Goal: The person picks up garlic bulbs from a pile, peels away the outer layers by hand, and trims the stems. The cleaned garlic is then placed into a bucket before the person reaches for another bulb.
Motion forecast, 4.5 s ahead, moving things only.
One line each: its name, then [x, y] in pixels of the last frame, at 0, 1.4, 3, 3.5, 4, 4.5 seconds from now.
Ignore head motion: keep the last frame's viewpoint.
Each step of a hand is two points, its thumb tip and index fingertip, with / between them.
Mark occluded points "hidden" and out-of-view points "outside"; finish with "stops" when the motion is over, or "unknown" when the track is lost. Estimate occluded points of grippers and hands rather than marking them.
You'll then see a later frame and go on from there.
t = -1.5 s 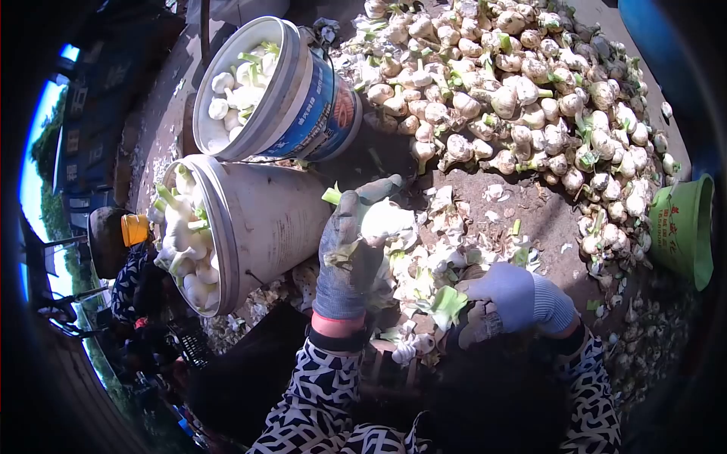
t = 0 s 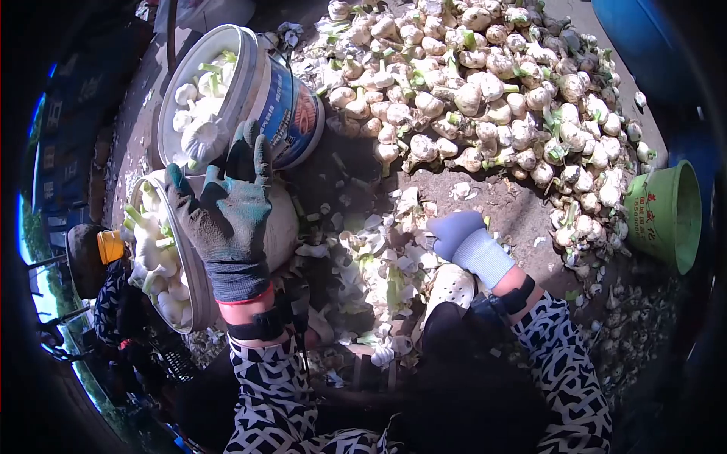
garlic bulb: [423, 148] [368, 238] [372, 216] [377, 231] [182, 284] [182, 306]
garlic bulb: [387, 152] [387, 152] [387, 152] [387, 152] [387, 152] [361, 202]
left hand: [186, 165]/[223, 131] [318, 193]/[342, 201] [334, 211]/[357, 199] [388, 248]/[368, 217] [166, 296]/[149, 281] [318, 255]/[271, 216]
right hand: [439, 236]/[436, 232] [427, 244]/[392, 249] [497, 264]/[475, 264] [400, 235]/[414, 226] [413, 209]/[407, 203] [367, 189]/[366, 182]

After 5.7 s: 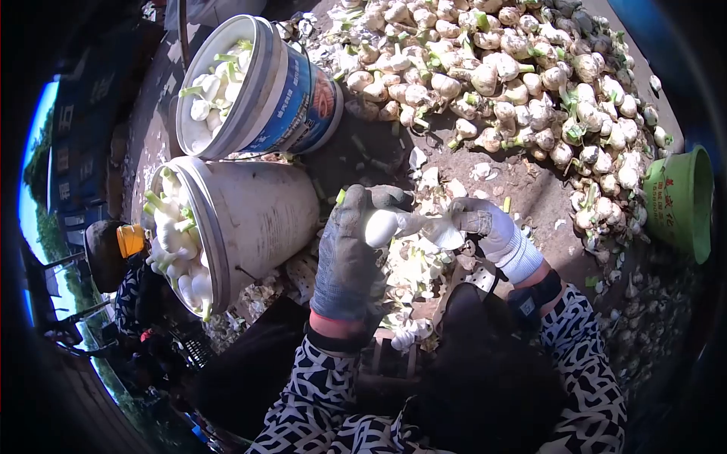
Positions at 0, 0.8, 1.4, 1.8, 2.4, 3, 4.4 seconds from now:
garlic bulb: [382, 227] [355, 211] [372, 217] [275, 154] hidden hidden hidden
garlic bulb: [466, 129] [466, 129] [466, 129] [466, 129] [448, 152] [424, 182] [398, 200]
left hand: [389, 208]/[392, 200] [330, 187]/[354, 178] [383, 213]/[378, 189] [253, 152]/[280, 121] [429, 188]/[402, 154] [448, 199]/[413, 163] [420, 213]/[407, 189]
right hand: [454, 226]/[442, 221] [414, 250]/[403, 237] [420, 233]/[402, 206] [463, 254]/[466, 251] [431, 147]/[432, 140] [438, 170]/[442, 169] [414, 196]/[431, 206]

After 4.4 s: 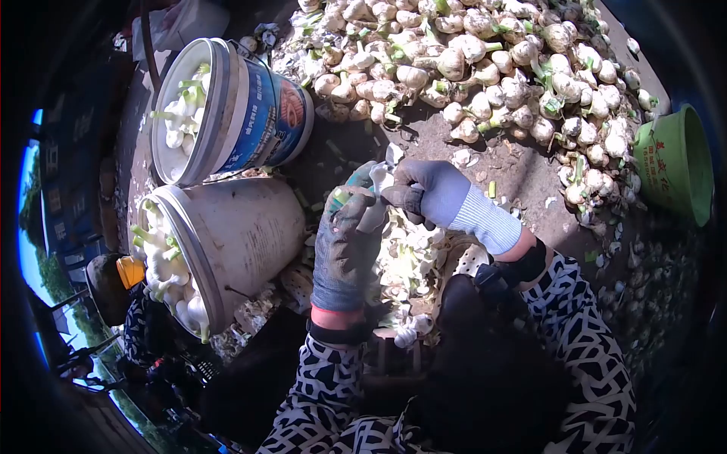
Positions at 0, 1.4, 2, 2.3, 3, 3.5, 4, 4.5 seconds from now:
garlic bulb: [371, 202] [355, 236] [322, 193] [180, 135] hidden hidden hidden hidden
garlic bulb: [466, 131] [466, 131] [466, 131] [466, 131] [425, 164] [390, 207] [394, 212] [336, 194]
left hand: [392, 213]/[374, 190] [367, 213]/[367, 198] [295, 173]/[324, 150] [171, 156]/[213, 110] [429, 200]/[403, 155] [409, 228]/[382, 179] [391, 213]/[385, 195] [308, 186]/[328, 161]
right hand: [383, 197]/[404, 204] [376, 228]/[388, 240] [387, 240]/[391, 193] [415, 224]/[407, 217] [418, 179]/[420, 167] [417, 198]/[413, 189] [418, 198]/[408, 207] [448, 309]/[433, 289]

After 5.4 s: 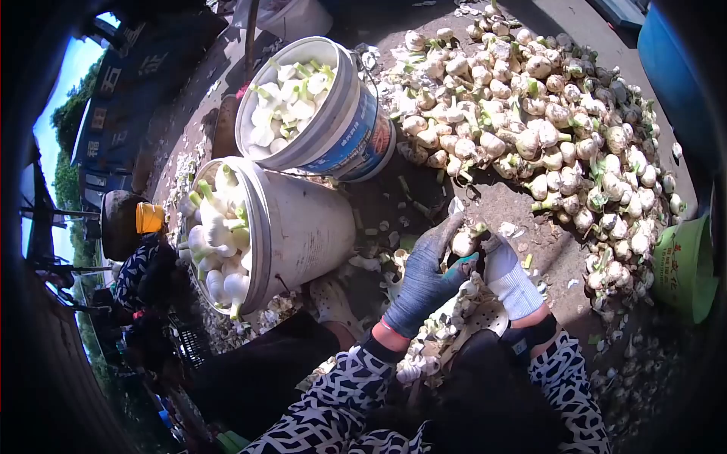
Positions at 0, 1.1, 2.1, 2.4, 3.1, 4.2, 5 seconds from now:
garlic bulb: hidden hidden [568, 199] [516, 244] [483, 249] [478, 265] [464, 252]
left hand: [470, 263]/[456, 220] [473, 245]/[478, 241] [481, 239]/[475, 223] [516, 266]/[511, 224] [471, 219]/[488, 223] [482, 259]/[484, 244] [464, 245]/[473, 232]
right hand: [472, 239]/[466, 231] [487, 255]/[474, 252] [556, 208]/[565, 202] [519, 246]/[517, 238] [518, 252]/[509, 256] [500, 253]/[488, 249] [463, 277]/[473, 255]

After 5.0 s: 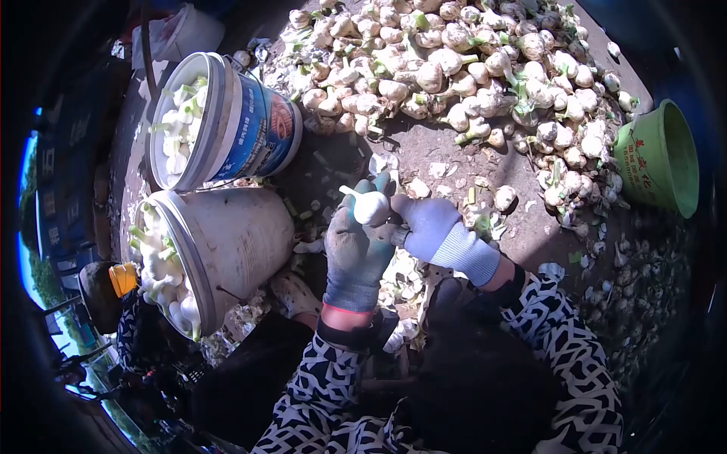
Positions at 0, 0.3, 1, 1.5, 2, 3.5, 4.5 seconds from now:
garlic bulb: [370, 208] [181, 146] hidden hidden hidden hidden hidden
garlic bulb: [504, 197] [504, 197] [425, 213] [396, 214] [403, 226] hidden hidden
garlic bulb: [478, 127] [478, 127] [478, 127] [478, 127] [478, 127] [478, 127] [399, 213]
left hand: [365, 200]/[376, 185] [185, 172]/[209, 137] [437, 226]/[412, 186] [381, 201]/[397, 183] [402, 225]/[399, 203] [143, 270]/[127, 258] [396, 242]/[363, 201]
right hand: [382, 234]/[391, 207] [452, 249]/[449, 230] [426, 198]/[425, 190] [430, 205]/[415, 197] [441, 202]/[430, 208] [496, 153]/[496, 125] [390, 213]/[391, 209]

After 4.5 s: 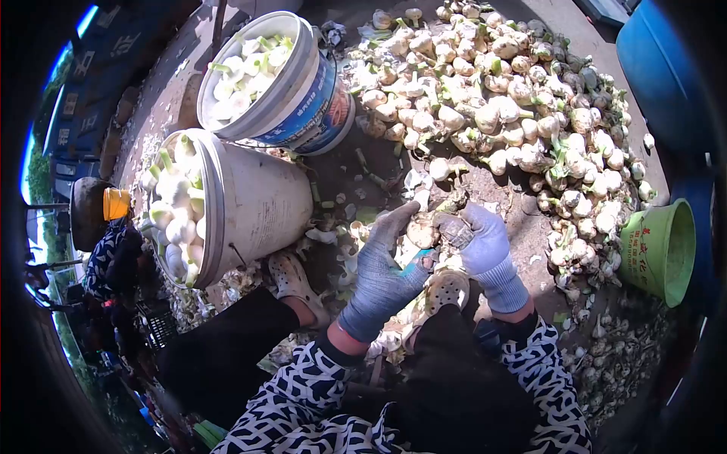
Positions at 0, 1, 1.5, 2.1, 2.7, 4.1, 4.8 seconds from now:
garlic bulb: [440, 169] [440, 169] [440, 169] [429, 212] [408, 223] [388, 244] [381, 248]
garlic bulb: [423, 230] [378, 226] [246, 57] hidden hidden hidden hidden
left hand: [433, 253]/[416, 208] [358, 193]/[385, 197] [252, 102]/[297, 90] [447, 235]/[432, 188] [410, 222]/[402, 189] [410, 226]/[418, 213] [402, 229]/[410, 217]
right hand: [437, 226]/[437, 223] [451, 284]/[445, 283] [456, 202]/[454, 186] [455, 200]/[449, 193] [442, 220]/[436, 226] [406, 262]/[403, 263] [407, 260]/[414, 258]

